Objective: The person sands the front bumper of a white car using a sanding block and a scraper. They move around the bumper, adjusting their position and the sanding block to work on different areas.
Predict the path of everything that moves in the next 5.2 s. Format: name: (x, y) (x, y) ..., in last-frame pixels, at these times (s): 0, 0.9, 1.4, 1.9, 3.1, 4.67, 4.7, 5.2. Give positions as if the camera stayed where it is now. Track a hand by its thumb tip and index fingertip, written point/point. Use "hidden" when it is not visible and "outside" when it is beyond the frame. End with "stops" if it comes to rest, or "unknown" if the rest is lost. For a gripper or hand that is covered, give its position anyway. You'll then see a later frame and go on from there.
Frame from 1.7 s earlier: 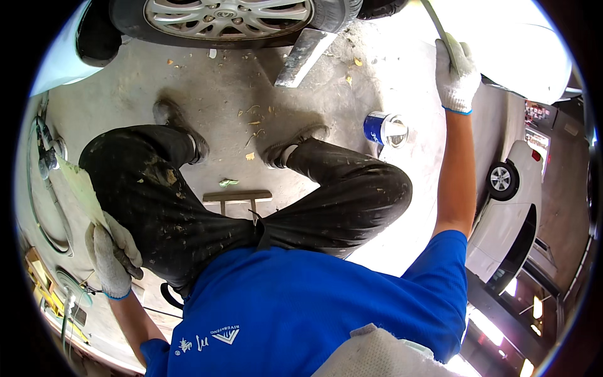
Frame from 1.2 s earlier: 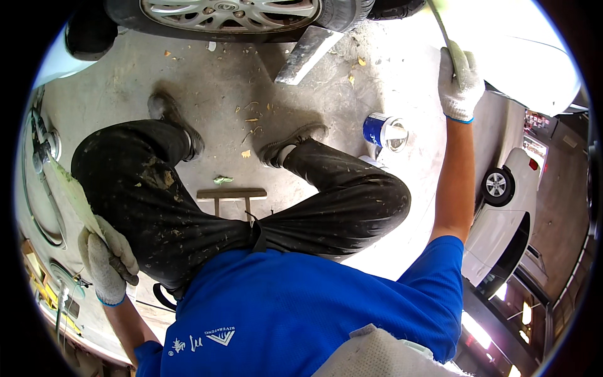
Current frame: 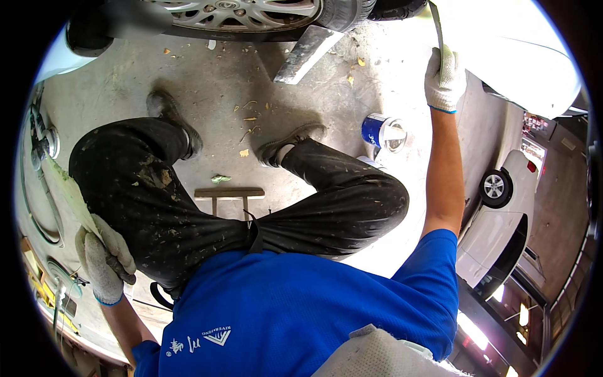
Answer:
flat rectangular filler spreader: (438, 33) (444, 37) (449, 29) (447, 32) (454, 34) (421, 36) (421, 36) (412, 39)
right hand: (436, 50)/(439, 45) (443, 55)/(447, 48) (453, 47)/(455, 40) (452, 50)/(454, 44) (456, 48)/(459, 40) (429, 50)/(431, 45) (428, 49)/(430, 45) (418, 50)/(420, 46)

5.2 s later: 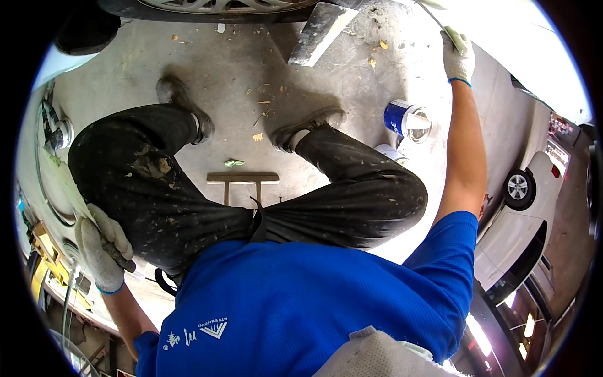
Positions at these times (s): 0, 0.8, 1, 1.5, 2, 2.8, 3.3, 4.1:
triangular putty knife with dark handle: (66, 188) (66, 189) (67, 190) (70, 188) (71, 187) (70, 189) (76, 183) (80, 179)
flat rectangular filler spreader: (436, 21) (441, 21) (457, 26) (422, 20) (465, 18) (443, 21) (444, 12) (442, 3)
left hand: (80, 219)/(102, 230) (78, 216)/(102, 230) (78, 216)/(102, 228) (81, 214)/(104, 228) (81, 214)/(105, 226) (83, 222)/(104, 229) (85, 213)/(109, 227) (88, 209)/(109, 221)
right hand: (443, 33)/(445, 28) (437, 22)/(437, 15) (450, 23)/(451, 15) (431, 30)/(433, 23) (458, 19)/(457, 10) (440, 24)/(441, 19) (442, 24)/(441, 22) (431, 14)/(426, 14)

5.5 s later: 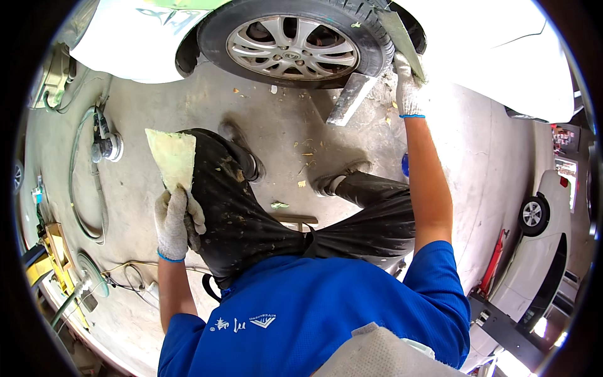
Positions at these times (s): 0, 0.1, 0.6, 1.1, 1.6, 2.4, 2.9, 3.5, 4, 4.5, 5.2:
triangular putty knife with dark handle: (173, 160) (173, 161) (173, 161) (174, 159) (170, 163) (169, 163) (162, 164) (166, 165) (165, 168) (198, 170) (260, 207)
flat rectangular filler spreader: (400, 41) (405, 44) (383, 23) (383, 22) (335, 18) (268, 28) (258, 88) (234, 24) (231, 59) (231, 106) (324, 213)
left hand: (175, 185)/(188, 207) (176, 185)/(189, 206) (175, 184)/(188, 208) (176, 185)/(190, 208) (173, 188)/(189, 210) (173, 188)/(189, 211) (169, 188)/(186, 207) (171, 193)/(189, 213) (170, 195)/(187, 214) (205, 199)/(208, 206) (253, 239)/(251, 249)
right hand: (396, 56)/(398, 51) (402, 56)/(405, 52) (384, 30)/(386, 22) (384, 32)/(388, 24) (333, 18)/(335, 8) (283, 35)/(281, 26) (275, 88)/(276, 77) (224, 26)/(225, 13) (217, 26)/(217, 14) (253, 106)/(261, 82) (345, 206)/(341, 188)

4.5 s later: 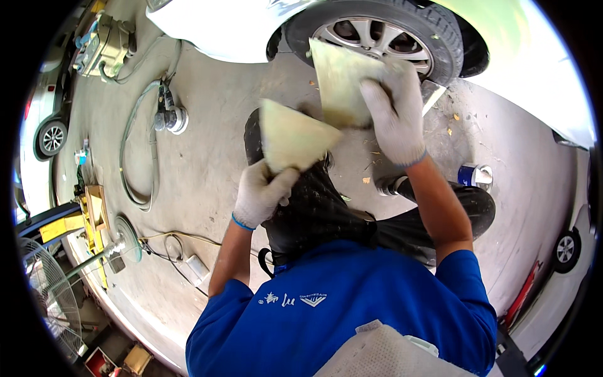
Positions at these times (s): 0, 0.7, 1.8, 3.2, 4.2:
triangular putty knife with dark handle: (290, 139) (358, 177) (355, 150) (208, 141) (210, 139)
flat rectangular filler spreader: (344, 83) (416, 186) hidden (237, 155) (240, 153)
left hand: (294, 167)/(292, 176) (346, 205)/(335, 219) (356, 180)/(350, 190) (224, 163)/(232, 157) (227, 163)/(233, 158)
right hand: (364, 86)/(373, 68) (433, 182)/(432, 165) (422, 166)/(413, 162) (409, 11)/(412, 11) (411, 15)/(414, 13)

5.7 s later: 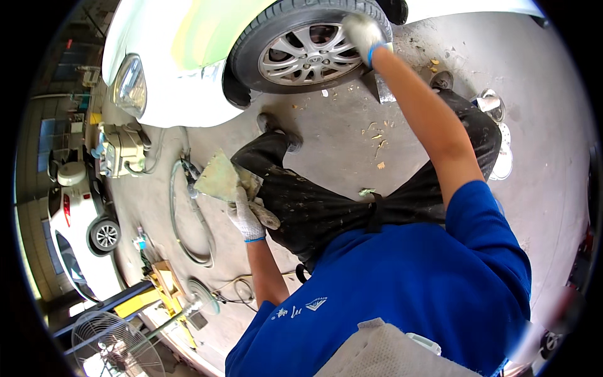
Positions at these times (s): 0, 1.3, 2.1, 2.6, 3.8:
triangular putty knife with dark handle: (219, 180) (327, 135) (385, 130) (346, 160) (349, 150)
flat rectangular filler spreader: (245, 182) (384, 127) (348, 129) (325, 187) (316, 202)
left hand: (238, 188)/(241, 183) (337, 160)/(346, 168) (345, 172)/(351, 165) (310, 183)/(334, 117) (304, 195)/(317, 107)
right hand: (344, 18)/(341, 27) (389, 120)/(384, 110) (397, 130)/(389, 119) (357, 155)/(339, 147) (338, 185)/(324, 166)

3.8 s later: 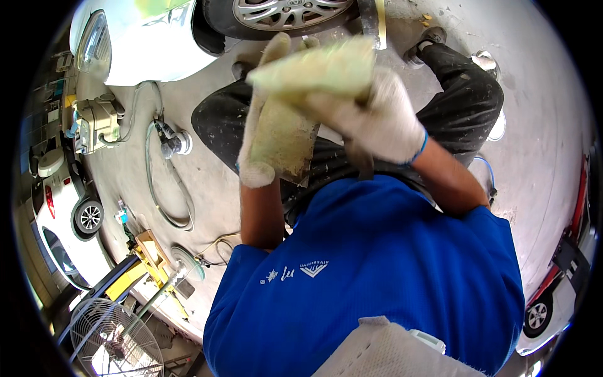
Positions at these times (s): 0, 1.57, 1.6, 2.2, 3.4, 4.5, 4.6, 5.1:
triangular putty knife with dark handle: (320, 74) (334, 39) (343, 36) outside outside (324, 61) (323, 67) (317, 75)
flat rectangular filler spreader: (282, 139) (280, 70) (290, 65) (298, 11) outside (309, 97) (301, 103) (287, 102)
left hand: (259, 123)/(283, 36) (295, 105)/(259, 30) (314, 105)/(260, 28) (325, 40)/outside outside (330, 88)/(323, 52) (296, 84)/(300, 40) (288, 125)/(270, 22)
right hand: (308, 117)/(289, 94) (330, 72)/(312, 54) (339, 63)/(321, 45) (318, 4)/outside outside (323, 73)/(310, 60) (327, 86)/(312, 75) (323, 87)/(303, 73)

